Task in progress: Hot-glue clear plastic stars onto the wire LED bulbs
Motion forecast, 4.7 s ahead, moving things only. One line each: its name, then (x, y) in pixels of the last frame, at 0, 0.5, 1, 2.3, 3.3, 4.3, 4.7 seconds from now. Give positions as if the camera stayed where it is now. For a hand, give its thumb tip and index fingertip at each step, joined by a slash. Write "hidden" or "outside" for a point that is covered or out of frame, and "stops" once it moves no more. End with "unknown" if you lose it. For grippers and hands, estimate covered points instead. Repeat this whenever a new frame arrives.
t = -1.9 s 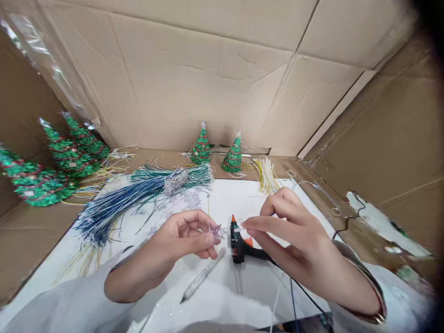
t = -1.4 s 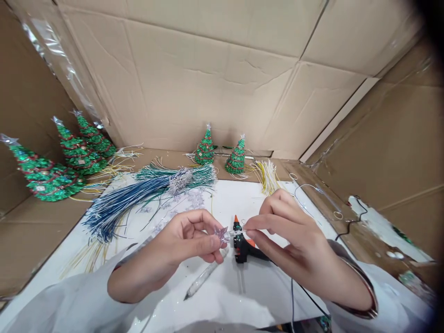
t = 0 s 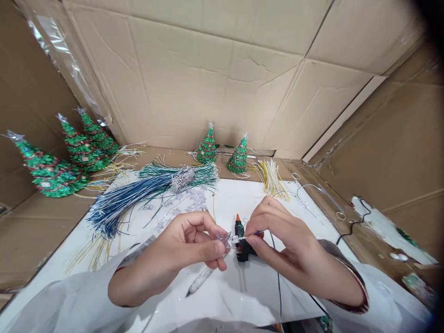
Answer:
clear plastic star: (227, 240) (227, 243) (228, 244) (230, 251) (230, 253) (231, 239) (233, 245)
single blue-white LED wire: (277, 268) (277, 268) (278, 270) (276, 267) (277, 269) (276, 204) (269, 206)
left hand: (230, 248)/(221, 241) (231, 249)/(220, 242) (232, 252)/(221, 245) (231, 266)/(227, 252) (230, 265)/(224, 252) (219, 256)/(245, 249) (221, 265)/(254, 259)
right hand: (253, 241)/(250, 245) (252, 241)/(250, 245) (253, 244)/(249, 246) (257, 252)/(253, 253) (257, 255)/(253, 256) (257, 244)/(248, 244) (257, 249)/(252, 258)

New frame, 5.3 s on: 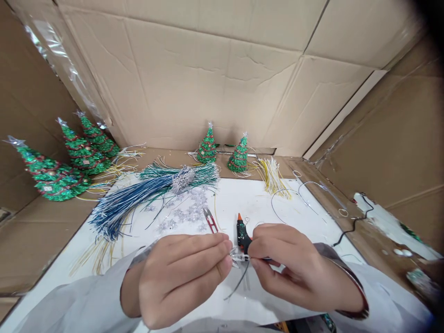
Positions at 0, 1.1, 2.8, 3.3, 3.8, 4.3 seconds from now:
clear plastic star: (234, 255) (229, 256) (227, 261) (239, 216) hidden hidden
single blue-white LED wire: (271, 259) (277, 228) (263, 242) (308, 220) (312, 188) (311, 187)
left hand: (208, 274)/(252, 264) (230, 268)/(233, 266) (231, 270)/(221, 301) (195, 213)/(204, 217) (191, 205)/(195, 190) (179, 188)/(176, 178)
right hand: (258, 260)/(258, 275) (253, 263)/(245, 266) (250, 276)/(245, 277) (291, 217)/(297, 231) (319, 185)/(316, 190) (281, 269)/(266, 236)

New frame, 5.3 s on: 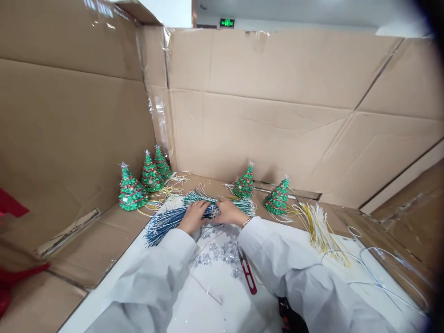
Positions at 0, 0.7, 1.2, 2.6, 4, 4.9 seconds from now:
bundle of blue-white LED wires: (182, 216) (177, 206) (175, 227) (225, 279) (208, 274) hidden
single blue-white LED wire: hidden hidden (196, 188) (245, 208) (265, 267) (240, 242)
left hand: (207, 219)/(212, 205) (187, 188)/(191, 185) (155, 174)/(183, 186) (225, 207)/(230, 232) (215, 218)/(215, 213) (242, 245)/(246, 244)
right hand: (213, 222)/(215, 212) (222, 187)/(226, 162) (220, 209)/(218, 196) (229, 218)/(228, 207) (276, 245)/(268, 259) (249, 249)/(233, 243)

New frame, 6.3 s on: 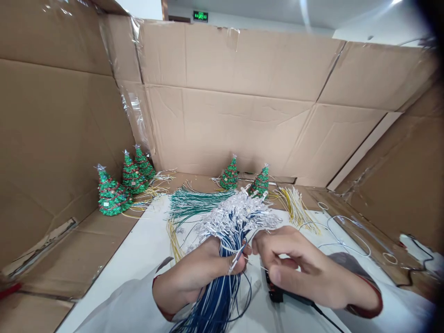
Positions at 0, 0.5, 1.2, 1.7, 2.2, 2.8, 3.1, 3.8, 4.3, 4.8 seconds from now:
bundle of blue-white LED wires: (222, 275) (221, 273) (215, 257) (220, 256) (244, 253) (237, 254) (238, 254) (249, 248) (269, 253) (244, 265)
single blue-white LED wire: (241, 252) (239, 245) (212, 221) (203, 217) (218, 235) (211, 230) (208, 224) (227, 226) (224, 222) (211, 215)
left hand: (246, 259)/(254, 253) (247, 255)/(242, 247) (232, 229)/(242, 232) (223, 216)/(229, 211) (219, 273)/(222, 269) (222, 239)/(219, 242) (219, 238)/(222, 240) (231, 237)/(230, 253) (219, 233)/(195, 237) (197, 225)/(215, 213)
right hand: (265, 267)/(283, 277) (256, 253)/(253, 256) (259, 208)/(253, 203) (199, 269)/(206, 223) (225, 265)/(227, 251) (229, 267)/(232, 238) (232, 265)/(233, 235) (240, 255)/(240, 236) (252, 246)/(250, 230) (230, 270)/(225, 243)

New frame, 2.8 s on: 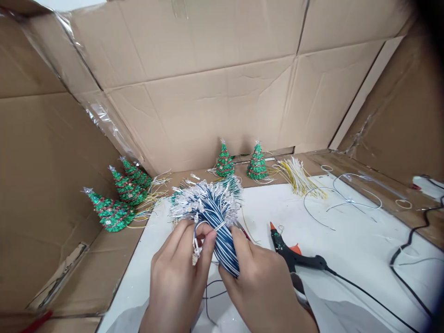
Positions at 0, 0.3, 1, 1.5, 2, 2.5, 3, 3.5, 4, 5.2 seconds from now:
bundle of blue-white LED wires: (227, 250) (229, 249) (243, 239) (261, 241) (238, 258) (225, 259) (225, 261) (236, 262) stops
single blue-white LED wire: (200, 229) (198, 223) (216, 222) (211, 219) (184, 220) (180, 207) (174, 208) (211, 235) (203, 229) (220, 231)
red thread snips: (243, 241) (243, 241) (243, 241) (243, 241) (243, 241) (243, 241) (243, 241) (239, 234) (237, 230) (238, 236)
left hand: (212, 237)/(210, 240) (210, 235)/(216, 235) (220, 232)/(224, 247) (205, 232)/(182, 242) (167, 238)/(192, 216) (173, 226)/(193, 203) (170, 218)/(188, 203) (219, 222)/(214, 243) (208, 220)/(222, 226) (218, 228)/(220, 243)
right hand: (228, 259)/(227, 230) (232, 256)/(228, 226) (240, 243)/(237, 225) (248, 233)/(245, 217) (231, 260)/(223, 235) (230, 276)/(214, 229) (230, 279)/(211, 233) (238, 224)/(229, 223) (245, 235)/(241, 234) (230, 224)/(230, 242)

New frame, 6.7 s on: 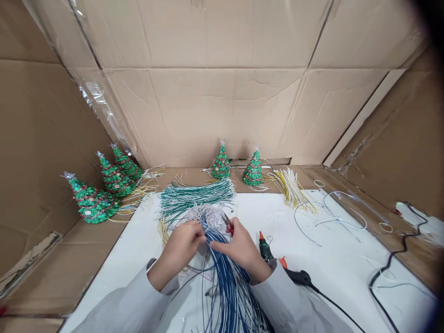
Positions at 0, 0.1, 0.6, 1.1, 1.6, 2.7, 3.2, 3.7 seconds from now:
bundle of blue-white LED wires: (228, 268) (228, 270) (230, 264) (248, 265) (230, 252) (112, 262) (122, 251) (122, 251)
single blue-white LED wire: (201, 257) (200, 259) (199, 263) (182, 262) (179, 260) (120, 298) outside (203, 276)
red thread snips: (229, 226) (225, 227) (235, 217) hidden hidden hidden hidden (294, 240)
left hand: (202, 236)/(204, 244) (201, 238)/(201, 246) (192, 250)/(193, 259) (166, 205)/(165, 211) (77, 239)/(77, 247) (39, 296)/(41, 297) (75, 325)/outside (185, 250)/(189, 248)
right hand: (212, 243)/(227, 232) (207, 253)/(222, 232) (217, 233)/(227, 222) (238, 225)/(231, 231) (223, 211)/(227, 209) (129, 223)/(141, 212) unknown

